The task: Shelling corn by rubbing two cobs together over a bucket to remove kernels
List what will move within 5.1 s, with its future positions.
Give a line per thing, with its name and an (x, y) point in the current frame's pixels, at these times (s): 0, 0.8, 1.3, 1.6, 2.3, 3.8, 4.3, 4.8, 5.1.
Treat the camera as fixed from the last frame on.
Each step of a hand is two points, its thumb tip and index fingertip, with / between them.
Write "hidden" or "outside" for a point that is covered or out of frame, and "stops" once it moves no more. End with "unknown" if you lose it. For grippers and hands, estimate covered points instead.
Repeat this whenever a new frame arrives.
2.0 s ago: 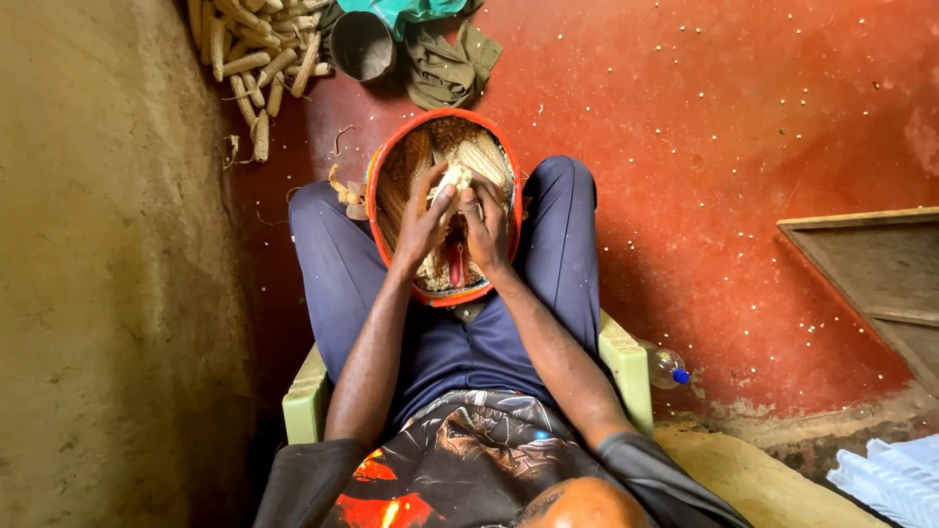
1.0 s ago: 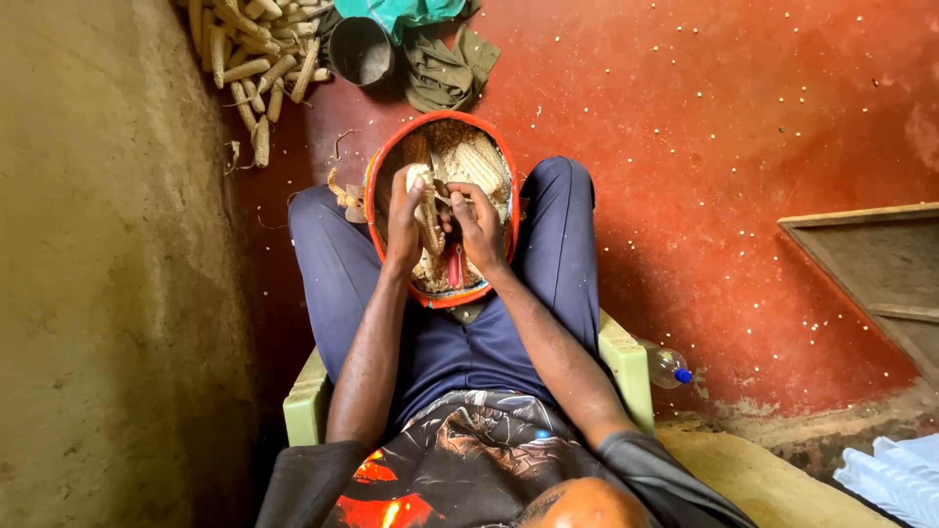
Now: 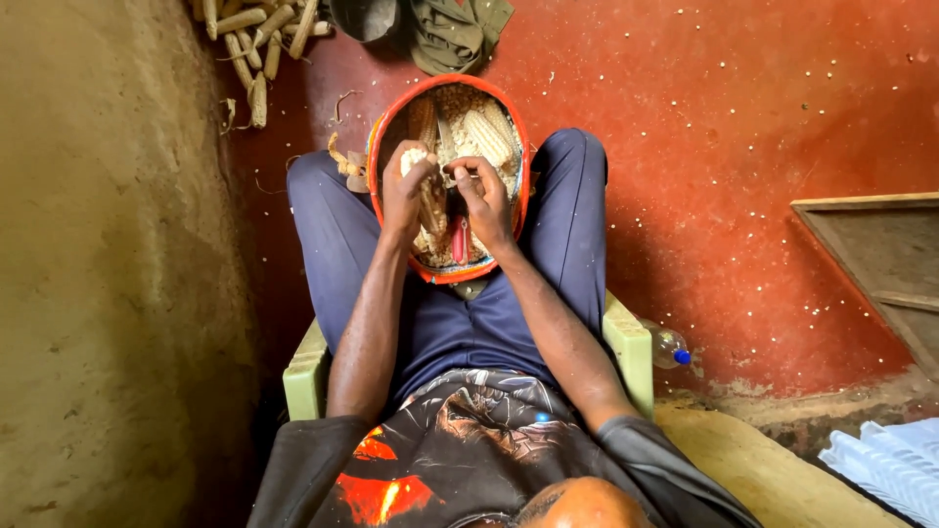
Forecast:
white corn cob: (424, 183) (439, 187) (444, 187) (444, 187) (439, 191) (423, 187) (430, 189) (427, 182) (427, 180)
left hand: (435, 158)/(428, 154) (441, 152)/(452, 157) (433, 154)/(456, 154) (424, 155)/(444, 154) (417, 161)/(434, 161) (420, 146)/(414, 148) (439, 148)/(430, 144) (434, 141)/(428, 134) (423, 128)/(422, 128)
right hand: (459, 168)/(451, 164) (460, 174)/(444, 193) (446, 170)/(429, 170) (446, 167)/(429, 171) (443, 170)/(431, 187) (439, 180)/(446, 206) (440, 177)/(437, 206) (450, 168)/(433, 199) (444, 184)/(441, 204)

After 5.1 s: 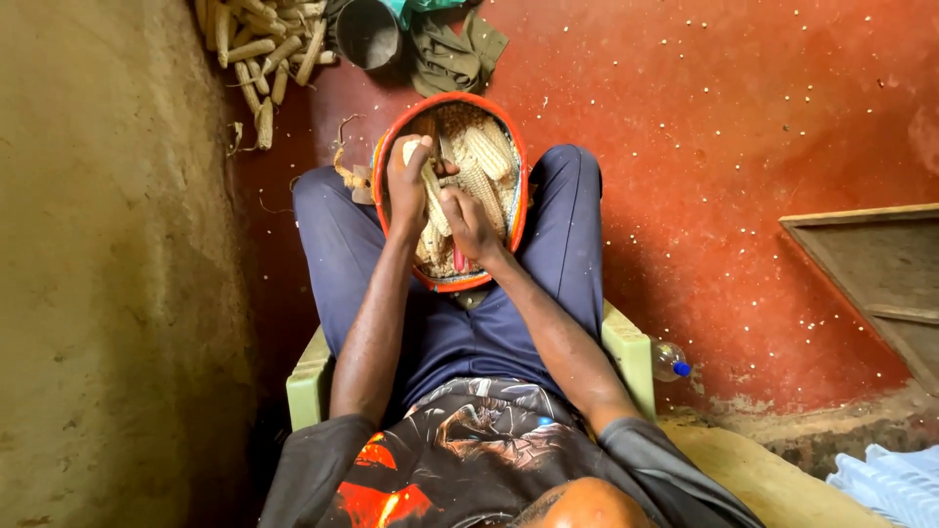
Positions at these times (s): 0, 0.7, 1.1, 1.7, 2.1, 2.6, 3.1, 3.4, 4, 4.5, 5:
white corn cob: (428, 188) (405, 165) (420, 157) (461, 167) (464, 170) (475, 159) (483, 164) (467, 170) (475, 174) stops
left hand: (426, 137)/(424, 138) (402, 163)/(412, 153) (441, 186)/(429, 163) (467, 192)/(461, 155) (471, 202)/(456, 159) (469, 196)/(459, 164) (475, 205)/(468, 166) (472, 206)/(454, 172) (479, 205)/(466, 179) (480, 218)/(475, 186) (479, 219)/(479, 188)
right hand: (445, 191)/(442, 211) (453, 153)/(444, 161) (452, 139)/(443, 137) (460, 149)/(460, 140) (463, 155)/(462, 140) (475, 137)/(479, 128) (475, 149)/(485, 130) (453, 156)/(467, 141) (459, 159)/(469, 144) (467, 161)/(476, 143) (468, 154)/(478, 141)

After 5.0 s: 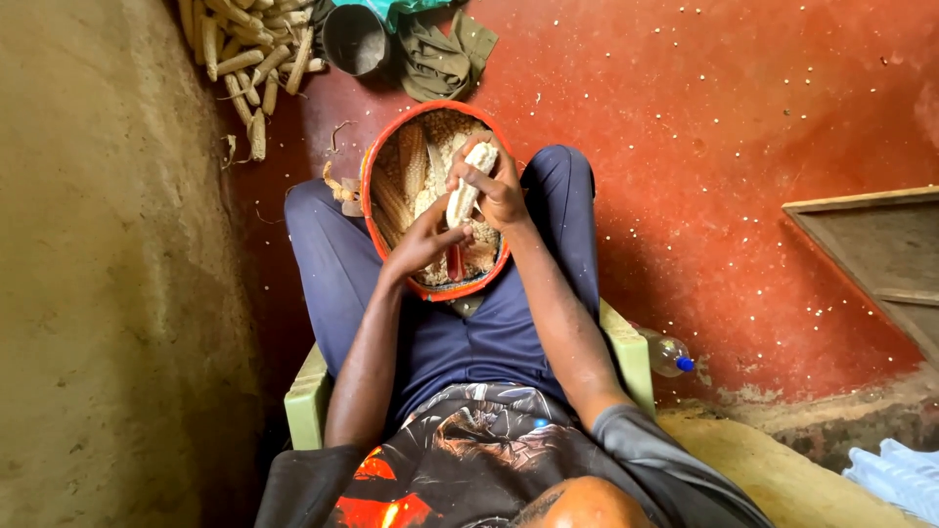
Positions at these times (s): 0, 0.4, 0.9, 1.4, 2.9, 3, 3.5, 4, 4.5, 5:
left hand: (471, 229)/(470, 197) (472, 212)/(453, 186) (465, 215)/(467, 186) (473, 219)/(467, 202) (469, 215)/(457, 184) (461, 214)/(456, 181) (466, 222)/(464, 192) (468, 210)/(460, 181) (461, 218)/(466, 188) (465, 213)/(458, 192)
right hand: (455, 167)/(464, 153) (452, 158)/(466, 149) (469, 149)/(485, 139) (452, 160)/(467, 149) (463, 153)/(478, 145) (463, 153)/(481, 143) (456, 160)/(468, 147) (458, 157)/(473, 149) (463, 155)/(478, 145) (454, 163)/(466, 148)

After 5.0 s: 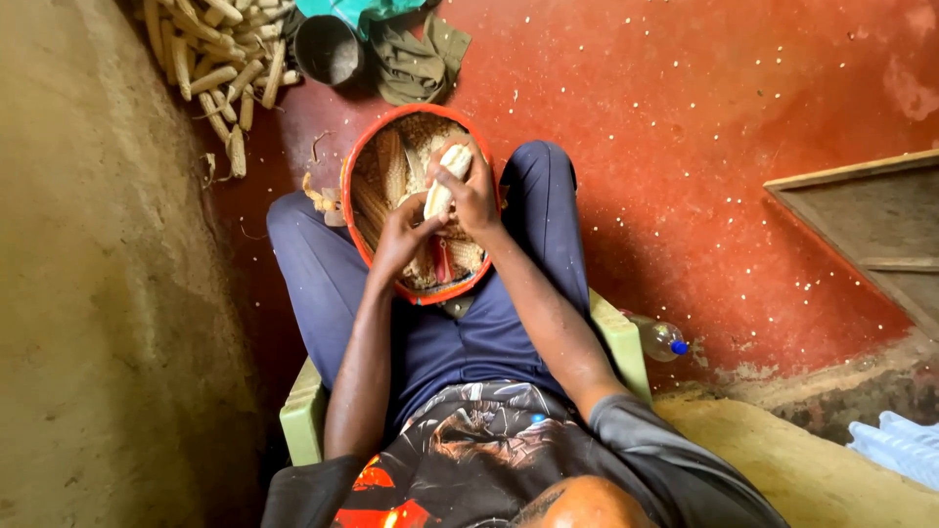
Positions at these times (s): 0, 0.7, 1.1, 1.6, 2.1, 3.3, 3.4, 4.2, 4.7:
white corn cob: (446, 182) (414, 167) (412, 187) (410, 202) (415, 205) stops
left hand: (449, 217)/(441, 196) (429, 202)/(412, 188) (394, 148)/(410, 154) (381, 162)/(399, 170) (388, 162)/(417, 164) (396, 162)/(427, 167) (397, 162)/(429, 165) (398, 168)/(427, 166) (388, 169)/(419, 165)
right hand: (433, 168)/(444, 153) (417, 173)/(418, 149) (407, 180)/(408, 163) (413, 188)/(409, 197) (408, 183)/(401, 167) (429, 167)/(411, 172) (434, 172)/(415, 168) (425, 174)/(410, 162) (429, 175)/(409, 177)

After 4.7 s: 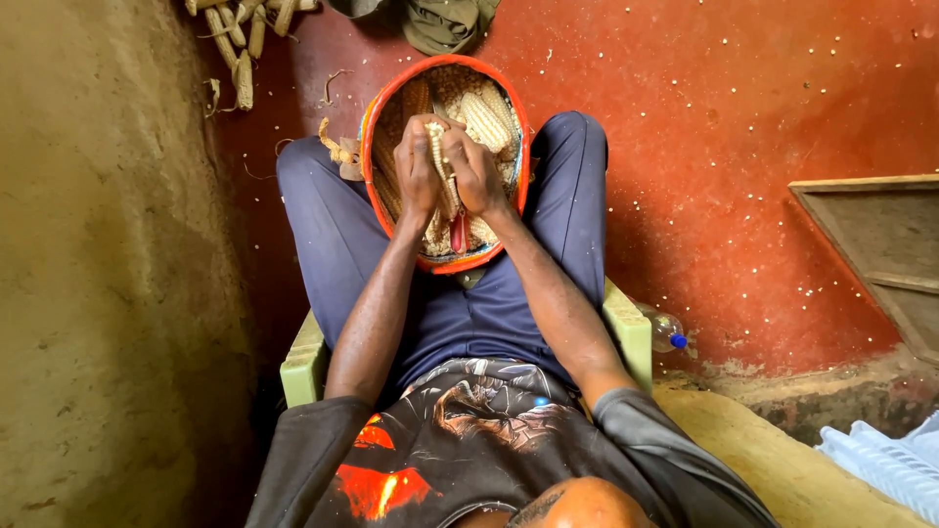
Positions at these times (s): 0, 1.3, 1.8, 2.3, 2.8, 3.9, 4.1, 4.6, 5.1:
white corn cob: (443, 167) (412, 157) (413, 156) (414, 158) (425, 164) (436, 176) (439, 170) (448, 166) (443, 184)
left hand: (416, 125)/(449, 124) (364, 111)/(408, 114) (364, 105)/(404, 116) (369, 109)/(404, 109) (392, 104)/(410, 105) (408, 119)/(431, 126) (415, 121)/(439, 119) (429, 129)/(451, 135) (423, 140)/(453, 136)
right hand: (457, 136)/(434, 134) (417, 179)/(426, 171) (431, 170)/(430, 174) (426, 169)/(424, 166) (445, 157)/(431, 166) (440, 162)/(431, 162) (445, 158)/(437, 161) (458, 147)/(448, 143) (451, 144)/(435, 154)

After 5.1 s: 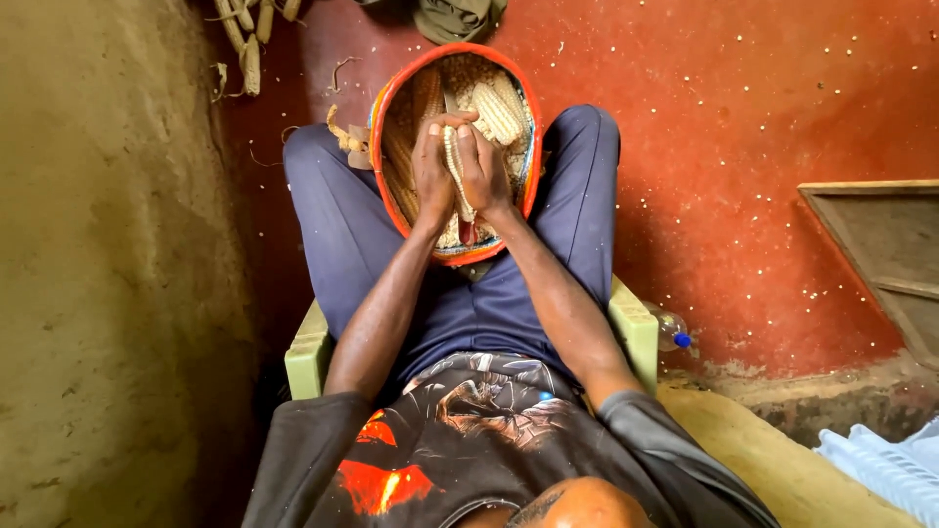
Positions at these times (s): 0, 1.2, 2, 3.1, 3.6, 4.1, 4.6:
white corn cob: (456, 172) (451, 155) (432, 160) (441, 146) (444, 145) (440, 137) (445, 151)
left hand: (436, 126)/(467, 121) (417, 120)/(454, 115) (424, 109)/(425, 111) (430, 83)/(438, 89) (423, 68)/(425, 91) (413, 66)/(435, 83) (419, 87)/(442, 103)
right hand: (464, 130)/(447, 140) (449, 133)/(436, 121) (424, 159)/(425, 137) (462, 137)/(449, 152) (463, 136)/(469, 162) (459, 142)/(456, 168) (447, 148)/(451, 165)

